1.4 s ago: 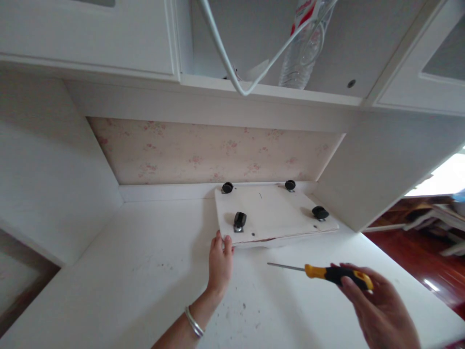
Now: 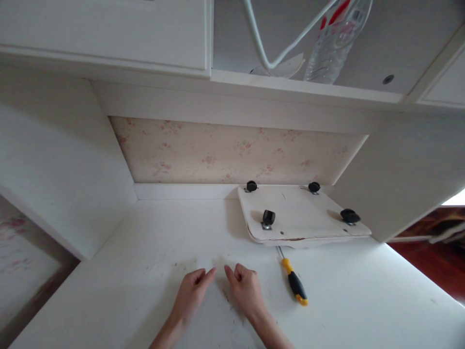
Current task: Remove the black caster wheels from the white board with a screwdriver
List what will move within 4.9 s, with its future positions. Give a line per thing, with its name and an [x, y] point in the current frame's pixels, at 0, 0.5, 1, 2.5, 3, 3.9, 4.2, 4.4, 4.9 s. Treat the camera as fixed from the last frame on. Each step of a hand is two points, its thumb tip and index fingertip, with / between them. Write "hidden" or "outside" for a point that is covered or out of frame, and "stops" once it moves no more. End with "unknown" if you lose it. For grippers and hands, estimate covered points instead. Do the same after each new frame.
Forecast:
right hand: [228, 269]/[238, 286] [222, 275]/[233, 291] [221, 278]/[232, 292] [220, 281]/[229, 296] [220, 282]/[229, 296] stops

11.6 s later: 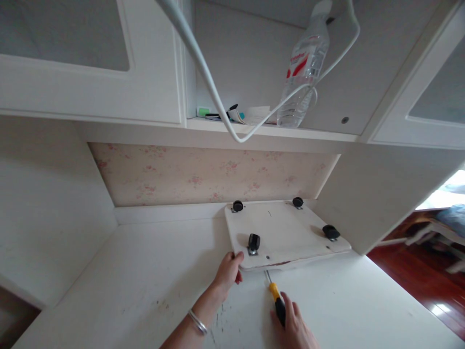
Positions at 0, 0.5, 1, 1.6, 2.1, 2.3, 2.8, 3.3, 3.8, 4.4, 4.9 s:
white board with black caster wheels: [280, 231] [269, 247] [255, 268] [258, 264] stops
yellow and black screwdriver: [278, 302] [277, 305] [273, 313] [223, 280] [212, 283] [206, 281] [212, 282] [214, 282] [211, 281] [216, 282] [216, 282]
left hand: [245, 252]/[242, 262] [230, 284]/[227, 293] [190, 320]/[191, 325] [172, 314]/[180, 332] [176, 320]/[179, 323] [177, 313]/[179, 309] [214, 297]/[222, 294] [216, 303]/[217, 299] [212, 294]/[219, 298] [217, 298]/[224, 299] [217, 296]/[224, 292]

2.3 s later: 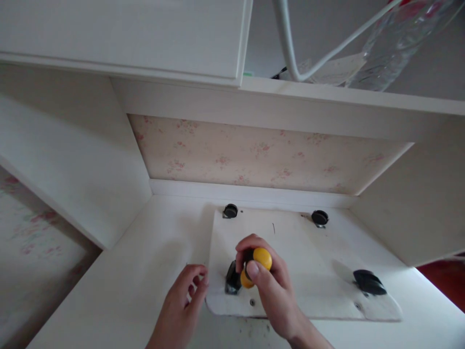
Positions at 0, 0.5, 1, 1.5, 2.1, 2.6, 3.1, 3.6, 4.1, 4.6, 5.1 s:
yellow and black screwdriver: [254, 265] [257, 266] [258, 266] [255, 264] [262, 267] [261, 267] [263, 270] [267, 272] [267, 275] [264, 284] [254, 268]
left hand: [210, 279]/[211, 276] [253, 278]/[257, 275] [253, 283]/[254, 279] [250, 275]/[255, 278] [255, 279]/[260, 281] [255, 277]/[261, 275] [256, 282]/[263, 278] [257, 283]/[266, 279] [258, 286]/[263, 283] [256, 292]/[261, 290] [247, 281]/[250, 276]
right hand: [251, 264]/[239, 254] [254, 263]/[243, 234] [250, 263]/[249, 253] [258, 268]/[255, 247] [263, 269]/[265, 249] [262, 269]/[264, 249] [263, 274]/[267, 253] [269, 274]/[275, 255] [267, 278]/[272, 258] [255, 289]/[263, 269] [250, 273]/[249, 249]

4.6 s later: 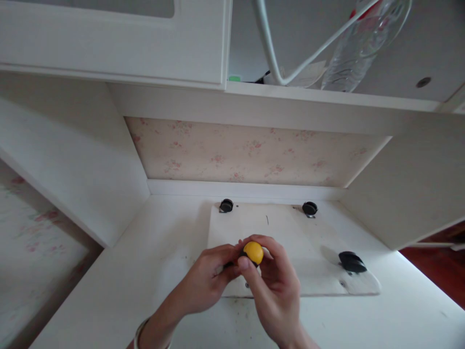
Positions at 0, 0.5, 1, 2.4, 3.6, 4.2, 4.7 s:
yellow and black screwdriver: [251, 255] [243, 242] [243, 243] [249, 247] [248, 246] [242, 250] [245, 247]
left hand: [246, 266]/[251, 266] [239, 260]/[242, 256] [244, 264]/[240, 258] [238, 262]/[247, 265] [245, 267]/[247, 273] [247, 266]/[246, 269] [249, 266]/[249, 255]
right hand: [245, 262]/[251, 244] [240, 248]/[239, 230] [232, 242]/[247, 241] [239, 234]/[262, 247] [242, 247]/[252, 252] [254, 256]/[250, 257] [251, 252]/[252, 251]

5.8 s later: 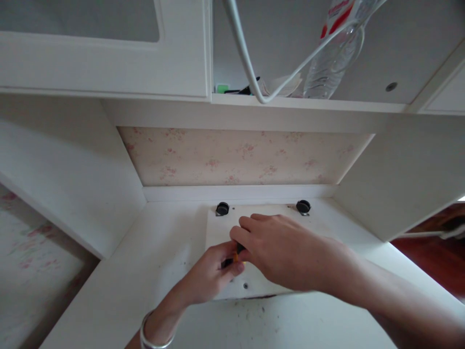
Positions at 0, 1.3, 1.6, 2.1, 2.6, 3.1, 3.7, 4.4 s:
yellow and black screwdriver: [239, 250] [239, 257] [240, 255] [237, 253] [239, 253] [243, 249] [248, 255] [248, 249]
left hand: [246, 266]/[243, 267] [247, 267]/[244, 270] [250, 267]/[247, 265] [250, 272]/[245, 264] [248, 267]/[244, 268] [247, 267]/[248, 263] [246, 265]/[253, 266] [252, 278]/[247, 271]
right hand: [246, 253]/[243, 251] [248, 255]/[242, 255] [245, 246]/[246, 244] [250, 255]/[245, 251] [245, 256]/[244, 253] [251, 253]/[248, 249] [263, 254]/[256, 258] [245, 257]/[256, 254]

